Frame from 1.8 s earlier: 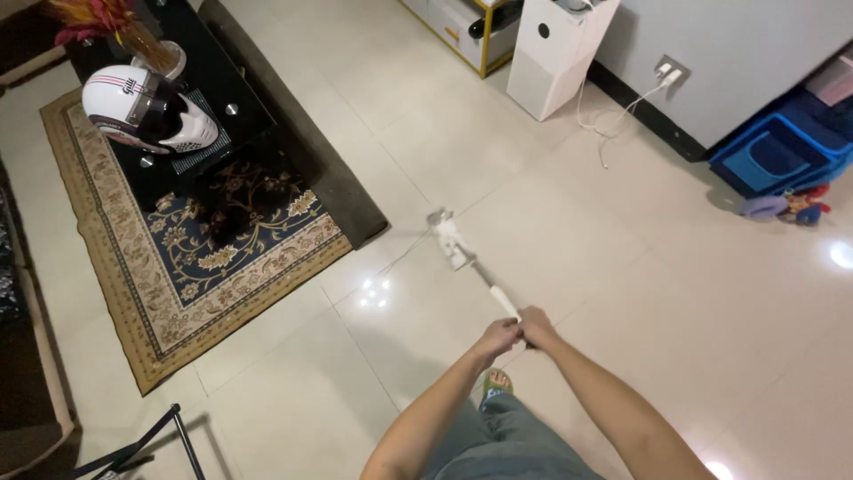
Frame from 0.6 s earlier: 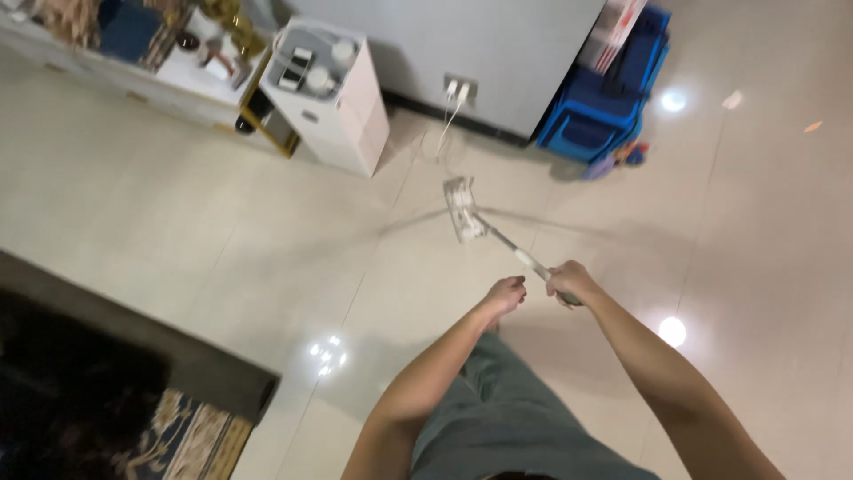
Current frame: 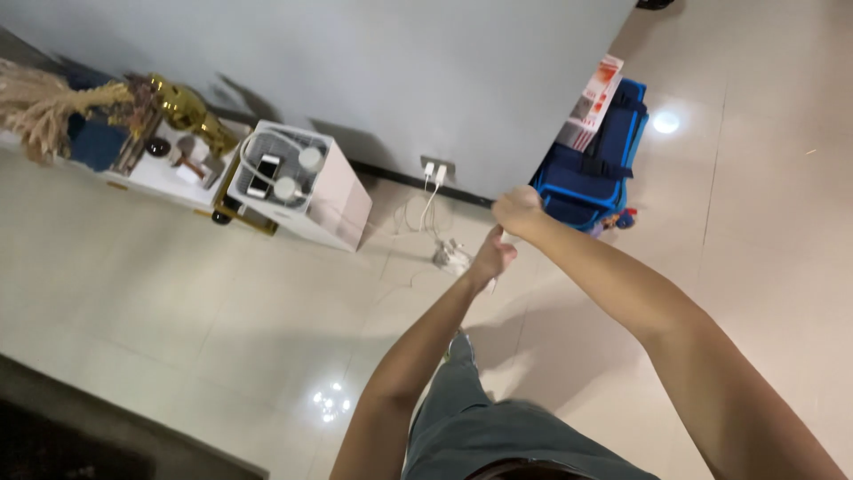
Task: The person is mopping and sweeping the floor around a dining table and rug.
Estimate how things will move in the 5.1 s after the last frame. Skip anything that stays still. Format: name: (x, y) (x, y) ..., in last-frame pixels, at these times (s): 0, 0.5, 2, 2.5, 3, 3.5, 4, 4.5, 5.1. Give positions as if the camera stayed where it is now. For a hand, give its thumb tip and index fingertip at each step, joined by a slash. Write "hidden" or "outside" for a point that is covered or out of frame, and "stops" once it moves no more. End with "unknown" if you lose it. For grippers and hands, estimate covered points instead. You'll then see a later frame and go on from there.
white flat mop: (477, 252) (502, 183) (491, 250) stops
patterned navy and gold rug: (73, 433) (73, 433) (73, 433) (73, 433) (73, 433) outside outside outside outside
left hand: (515, 253)/(514, 221) (508, 178)/(502, 161) outside outside outside outside (270, 460)/(266, 443) outside (199, 465)/(178, 443)
right hand: (509, 220)/(509, 218) (525, 126)/(526, 120) outside outside outside outside (276, 406)/(273, 395) (222, 443)/(218, 431) (222, 411)/(199, 401)

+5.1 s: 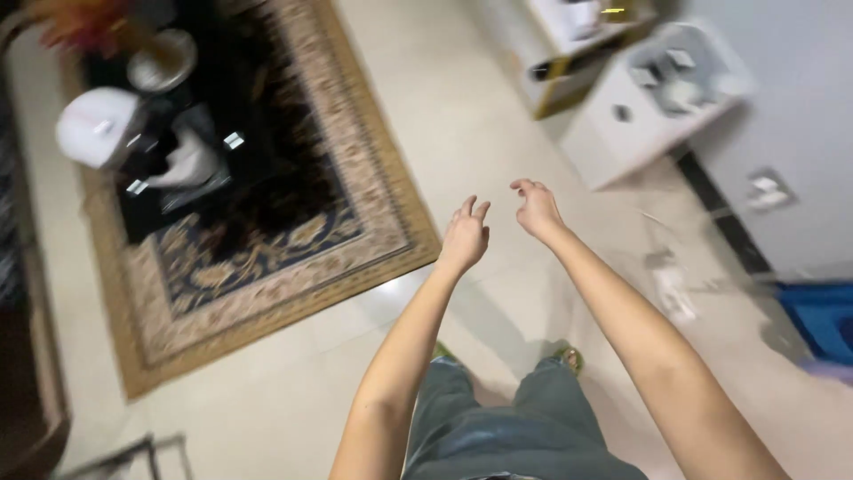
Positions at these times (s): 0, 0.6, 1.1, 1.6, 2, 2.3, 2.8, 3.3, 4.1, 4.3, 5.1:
left hand: (485, 232)/(486, 202) (801, 297)/(831, 271) outside (789, 259)/(787, 228) (661, 458)/(631, 440) outside outside outside outside outside outside
right hand: (524, 210)/(514, 187) (848, 288)/outside outside (818, 254)/(794, 229) (669, 452)/(634, 441) outside outside outside outside outside outside

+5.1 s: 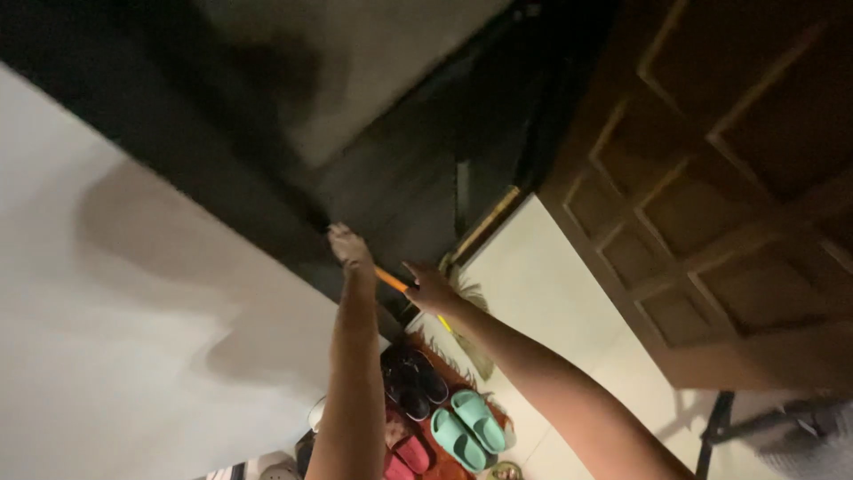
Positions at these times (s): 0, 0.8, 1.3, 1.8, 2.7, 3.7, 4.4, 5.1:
orange-handled grass broom: (407, 289) (564, 385) outside outside outside outside outside outside
left hand: (366, 251)/(353, 221) (722, 454)/(719, 447) outside outside unknown
right hand: (405, 286)/(402, 252) (610, 410)/(609, 408) outside outside unknown

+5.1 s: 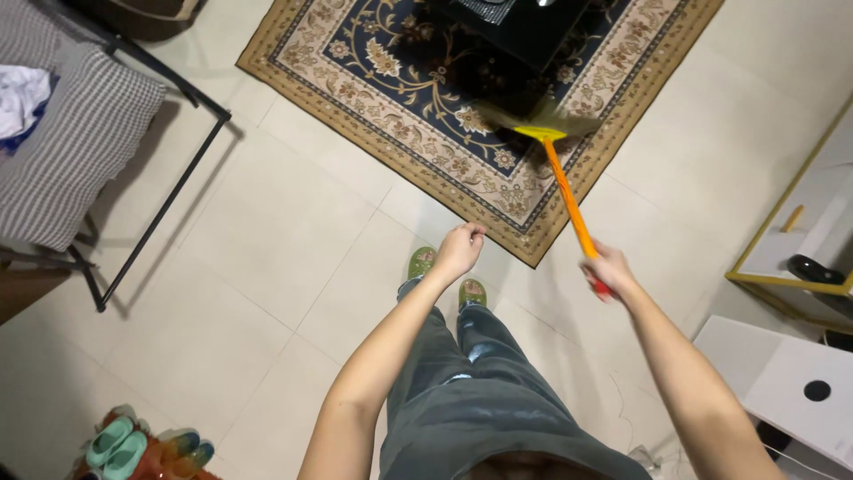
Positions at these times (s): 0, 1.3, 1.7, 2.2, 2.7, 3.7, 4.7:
orange-handled grass broom: (562, 184) (471, 187) (504, 182) (480, 183) (509, 164) (487, 169) (445, 172)
left hand: (479, 235)/(483, 231) (472, 276)/(466, 249) (477, 289)/(481, 271) (456, 256)/(460, 244) (455, 253)/(459, 241) (462, 251)/(465, 240) (459, 217)/(448, 217)
right hand: (583, 266)/(580, 244) (478, 267)/(481, 247) (485, 266)/(493, 243) (490, 271)/(496, 247) (497, 239)/(500, 220) (504, 242)/(505, 221) (472, 242)/(471, 221)

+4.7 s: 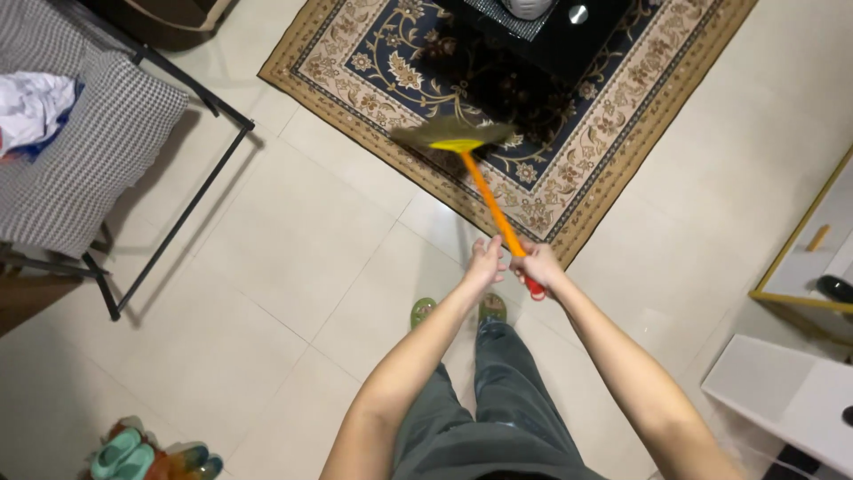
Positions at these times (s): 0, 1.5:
orange-handled grass broom: (484, 191) (359, 211)
left hand: (498, 236)/(483, 235) (452, 182)/(453, 184)
right hand: (511, 261)/(508, 240) (482, 129)/(488, 123)

